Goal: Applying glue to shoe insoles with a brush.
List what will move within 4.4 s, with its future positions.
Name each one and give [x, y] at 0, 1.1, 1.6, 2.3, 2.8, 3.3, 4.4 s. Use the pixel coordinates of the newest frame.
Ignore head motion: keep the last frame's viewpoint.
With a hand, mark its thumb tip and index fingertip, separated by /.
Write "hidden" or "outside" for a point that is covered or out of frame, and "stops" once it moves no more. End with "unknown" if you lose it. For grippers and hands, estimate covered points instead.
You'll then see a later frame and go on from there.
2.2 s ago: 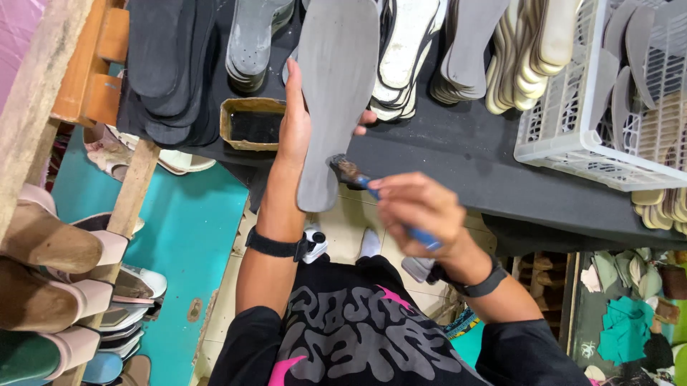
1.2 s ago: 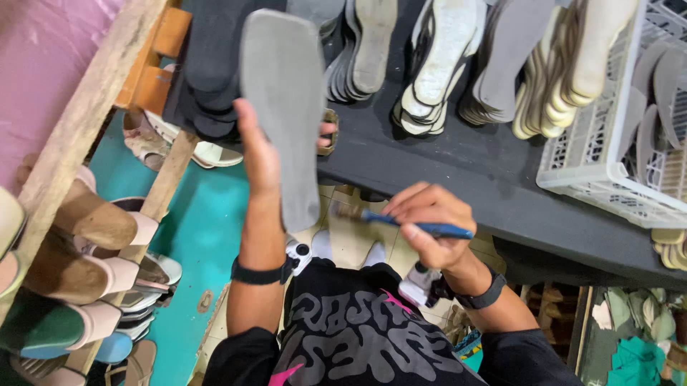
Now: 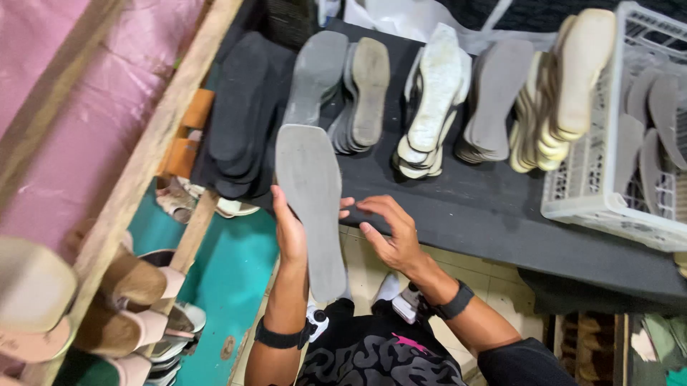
gray foam insole: [315, 207] outside outside outside [619, 148] stops
left hand: [269, 189]/[324, 179] outside outside [522, 180]/[526, 186] [518, 182]/[521, 190] [523, 183]/[527, 190] [431, 237]/[438, 230]
right hand: [361, 225]/[361, 207] outside outside [665, 78]/[662, 76] [609, 123]/[604, 123] [631, 109]/[619, 113] [604, 198]/[598, 185]

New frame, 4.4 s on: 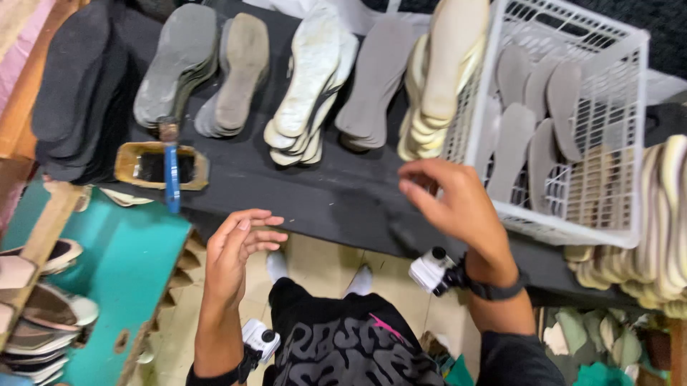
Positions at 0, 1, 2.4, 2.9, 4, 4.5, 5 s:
blue-handled glue brush: [171, 166] [171, 166] [176, 160] [182, 157] [198, 159] [190, 161] [217, 160]
gray foam insole: [374, 78] [384, 69] [104, 163] [116, 173] [122, 176] [122, 173] [153, 162]
left hand: [245, 222]/[265, 216] [116, 210]/[146, 207] [55, 165]/[111, 148] [68, 172]/[123, 157] [67, 175]/[131, 158] [65, 171]/[125, 151] [98, 167]/[150, 151]
right hand: [407, 186]/[405, 172] [353, 114]/[381, 103] [192, 200]/[155, 183] [189, 181]/[162, 164] [191, 161]/[190, 153] [185, 167]/[180, 159] [211, 165]/[209, 153]

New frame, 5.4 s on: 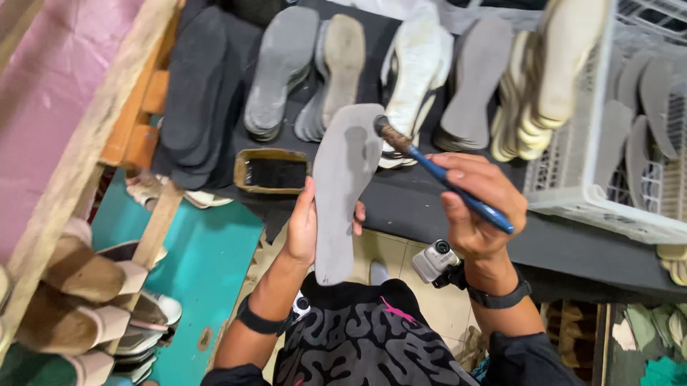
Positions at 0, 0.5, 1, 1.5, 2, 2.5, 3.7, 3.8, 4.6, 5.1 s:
blue-handled glue brush: [442, 174] [517, 239] [598, 281] [564, 301] [581, 270] [563, 294] [557, 343] [568, 339] [563, 316] [569, 332]
gray foam insole: [341, 191] [437, 234] [467, 267] [477, 266] [484, 267] [471, 256] [479, 239] [479, 242] [476, 225] [459, 217]
left hand: [308, 177]/[358, 185] [406, 225]/[448, 234] [443, 257]/[466, 249] [458, 256]/[474, 245] [468, 253]/[480, 244] [451, 241]/[471, 236] [459, 224]/[474, 213] [459, 224]/[473, 216] [455, 214]/[473, 203] [431, 211]/[458, 196]
right hand: [444, 192]/[453, 174] [505, 247]/[518, 248] [581, 284]/[604, 283] [553, 309]/[567, 307] [569, 275]/[585, 273] [551, 302]/[567, 298] [551, 354]/[558, 349] [565, 351]/[572, 346] [553, 323]/[563, 320] [561, 338]/[567, 334]

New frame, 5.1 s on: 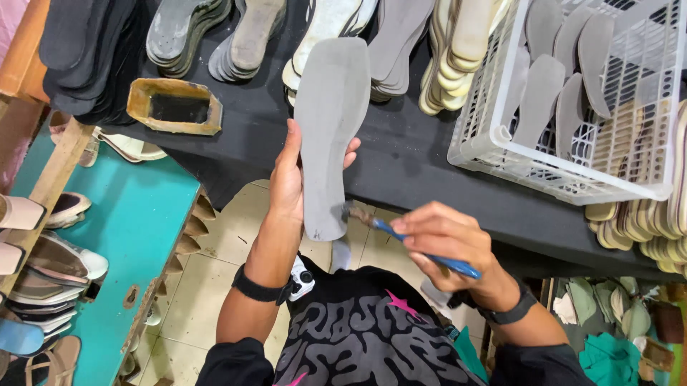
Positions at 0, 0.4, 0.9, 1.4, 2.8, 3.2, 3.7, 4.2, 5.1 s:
blue-handled glue brush: [410, 240] [399, 248] [367, 248] [360, 243] [353, 252] [370, 221] [352, 262] [362, 196] [363, 225]
gray foam insole: [327, 136] [301, 132] [257, 130] [244, 131] [276, 139] [312, 147] [297, 149] [325, 151] [326, 138]
left hand: [286, 122]/[331, 116] [257, 129]/[303, 117] [224, 157]/[251, 118] [212, 166]/[231, 121] [234, 143]/[287, 124] [270, 141]/[321, 135] [258, 141]/[298, 130] [290, 140]/[331, 137] [290, 125]/[337, 125]
right hand: [404, 248]/[407, 241] [399, 256]/[396, 250] [361, 250]/[362, 246] [352, 246]/[354, 244] [355, 266]/[349, 260] [367, 232]/[368, 222] [355, 274]/[349, 267] [357, 205]/[358, 196] [371, 245]/[359, 231]

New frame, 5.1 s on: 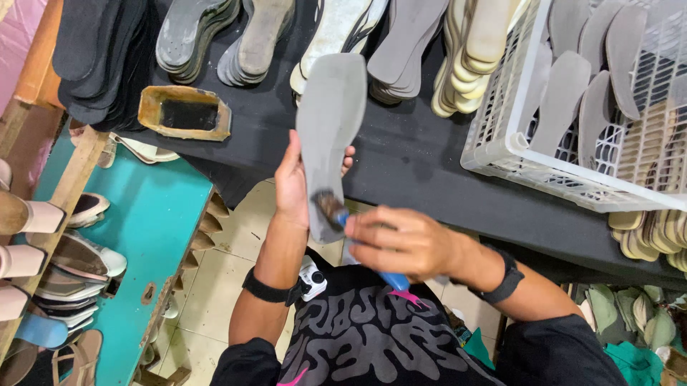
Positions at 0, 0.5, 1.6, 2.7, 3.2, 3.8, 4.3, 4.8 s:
blue-handled glue brush: [361, 239] [392, 196] [442, 142] [421, 136] [401, 178] [376, 204] [369, 239] [385, 202]
gray foam insole: [327, 145] [345, 145] [383, 169] [365, 172] [346, 177] [339, 192] [337, 192] [331, 202]
left hand: [290, 133]/[339, 132] [306, 135]/[355, 132] [357, 150]/[388, 146] [341, 152]/[368, 142] [309, 156]/[353, 157] [304, 169]/[346, 178] [301, 177]/[341, 178] [306, 190]/[339, 193]
right hand: [368, 259]/[356, 246] [391, 206]/[389, 199] [435, 149]/[440, 142] [415, 141]/[421, 136] [393, 184]/[398, 176] [372, 216]/[374, 208] [371, 247]/[370, 239] [388, 207]/[385, 200]

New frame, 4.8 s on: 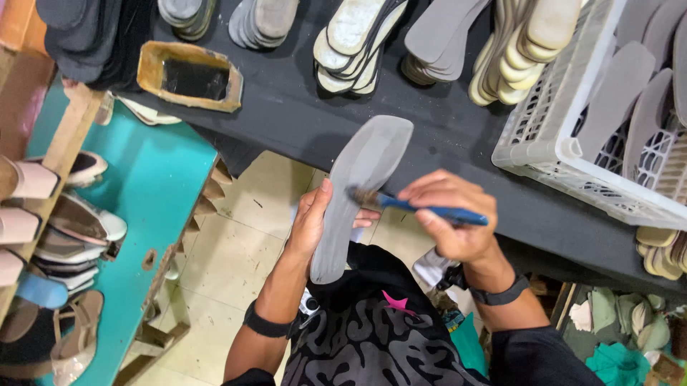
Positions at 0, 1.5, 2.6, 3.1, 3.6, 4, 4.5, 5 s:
blue-handled glue brush: [416, 207] [317, 155] [297, 136] [282, 170] [325, 184] [322, 186] [318, 201] [286, 215]
gray foam insole: [349, 195] [278, 165] [263, 158] [282, 172] [274, 183] [275, 186] [263, 173] [264, 160]
left hand: [324, 181]/[357, 185] [256, 131]/[301, 155] [233, 124]/[283, 151] [262, 145]/[300, 169] [245, 151]/[288, 170] [245, 155]/[293, 168] [224, 143]/[277, 153] [226, 131]/[276, 146]
right hand: [420, 213]/[417, 205] [324, 156]/[319, 150] [303, 147]/[289, 138] [282, 179]/[275, 171] [318, 190]/[310, 184] [323, 193]/[314, 190] [313, 207]/[309, 202] [282, 221]/[281, 217]

